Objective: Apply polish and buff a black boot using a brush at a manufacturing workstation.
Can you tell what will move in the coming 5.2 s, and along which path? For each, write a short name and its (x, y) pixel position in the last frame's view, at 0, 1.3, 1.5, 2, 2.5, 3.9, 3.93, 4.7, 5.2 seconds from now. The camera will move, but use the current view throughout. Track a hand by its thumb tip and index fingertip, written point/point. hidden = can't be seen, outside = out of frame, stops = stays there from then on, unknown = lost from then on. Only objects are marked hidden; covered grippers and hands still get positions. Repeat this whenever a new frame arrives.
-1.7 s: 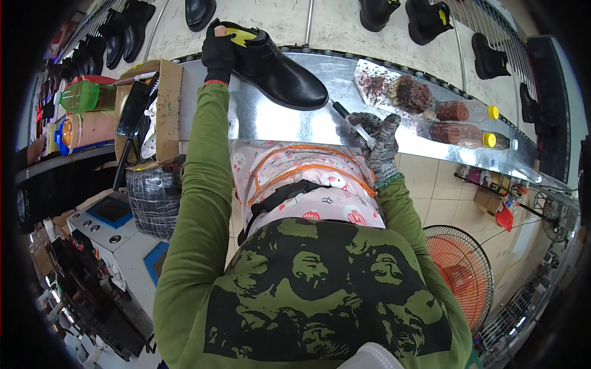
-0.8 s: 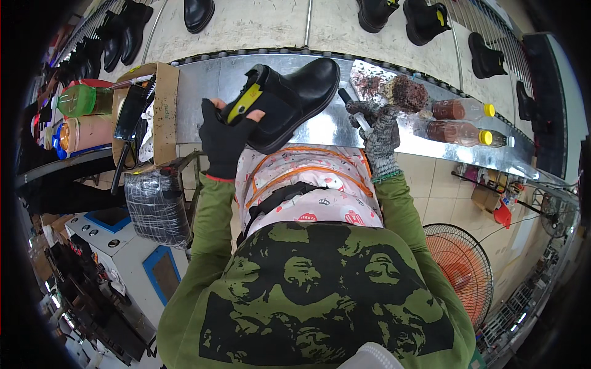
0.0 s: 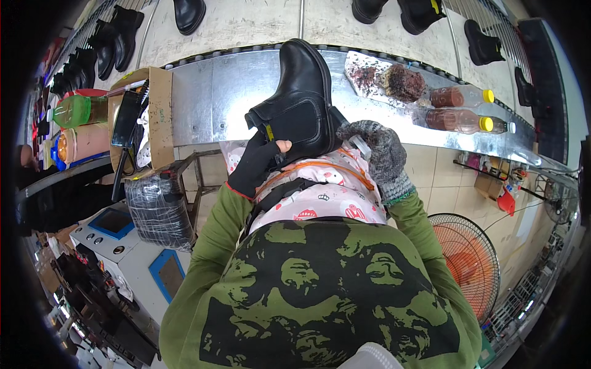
black ankle boot with yellow lining: (297, 106) (314, 82) (305, 62) outside outside stops
syringe-like applicator with black polish: (349, 131) (386, 157) (409, 119) (386, 118) (390, 116) (328, 77) stops
left hand: (285, 143)/(286, 127) (281, 96)/(299, 96) (274, 74)/(290, 74) outside (287, 44)/(267, 25) (290, 71)/(280, 53) (290, 71)/(280, 53) unknown
right hand: (368, 132)/(348, 132) (411, 181)/(388, 159) (411, 135)/(416, 112) (376, 121)/(380, 112) (373, 122)/(380, 114) (317, 89)/(322, 85) stops

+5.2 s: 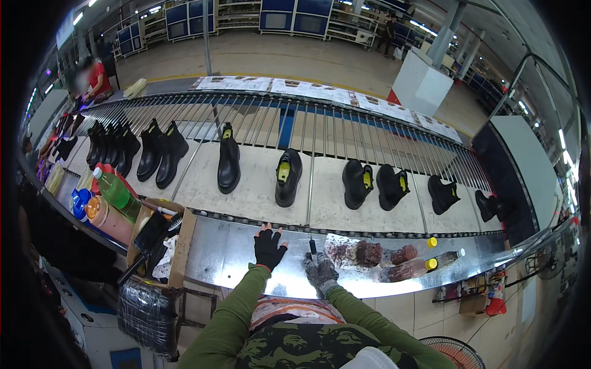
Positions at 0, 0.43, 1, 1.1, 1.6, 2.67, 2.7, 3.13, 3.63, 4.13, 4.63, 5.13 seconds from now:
syringe-like applicator with black polish: (314, 252) (314, 252) (314, 251) (313, 252) (313, 252) (311, 250) (312, 251) (314, 250) (311, 251) (309, 253) (326, 264) (347, 283)
right hand: (306, 261)/(309, 257) (308, 261)/(310, 258) (308, 261)/(310, 257) (308, 261)/(310, 258) (306, 261)/(310, 257) (303, 259)/(307, 256) (304, 259)/(308, 256) (305, 258)/(308, 255) (307, 261)/(311, 256) (302, 262)/(305, 256) (312, 271)/(316, 267) (334, 287)/(335, 284)

